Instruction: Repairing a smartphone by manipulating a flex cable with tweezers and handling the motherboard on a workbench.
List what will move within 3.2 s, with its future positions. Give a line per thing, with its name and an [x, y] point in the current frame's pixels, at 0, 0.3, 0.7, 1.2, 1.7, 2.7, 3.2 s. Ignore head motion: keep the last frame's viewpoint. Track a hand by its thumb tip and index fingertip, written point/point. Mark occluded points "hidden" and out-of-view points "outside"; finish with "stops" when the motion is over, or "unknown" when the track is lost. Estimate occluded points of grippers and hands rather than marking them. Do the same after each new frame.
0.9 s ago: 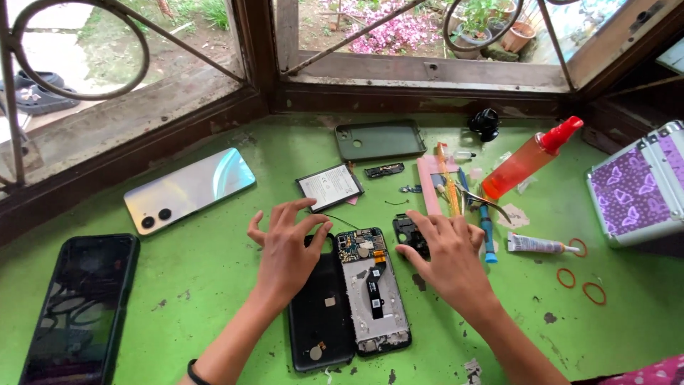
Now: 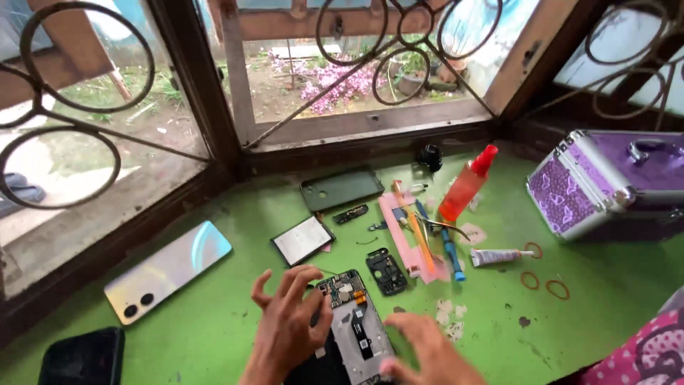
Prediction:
opened smartphone chassis with exposed motherboard: [356, 327] [355, 332] [365, 309] [352, 310] [310, 295] [289, 283] [257, 264]
blue precision screwdriver: [449, 246] [449, 246] [449, 246] [449, 246] [465, 255] [368, 196] [353, 237]
left hand: [328, 303]/[323, 305] [306, 281]/[306, 292] [334, 297]/[316, 271] [360, 315]/[341, 281] [307, 300]/[300, 270] [267, 271]/[255, 265] [235, 249]/[263, 247]
right hand: [378, 365]/[382, 320] outside/[375, 336] [372, 364]/[405, 301] [362, 382]/[381, 324] [477, 278]/[467, 266] [383, 191]/[405, 167] [360, 221]/[375, 202]

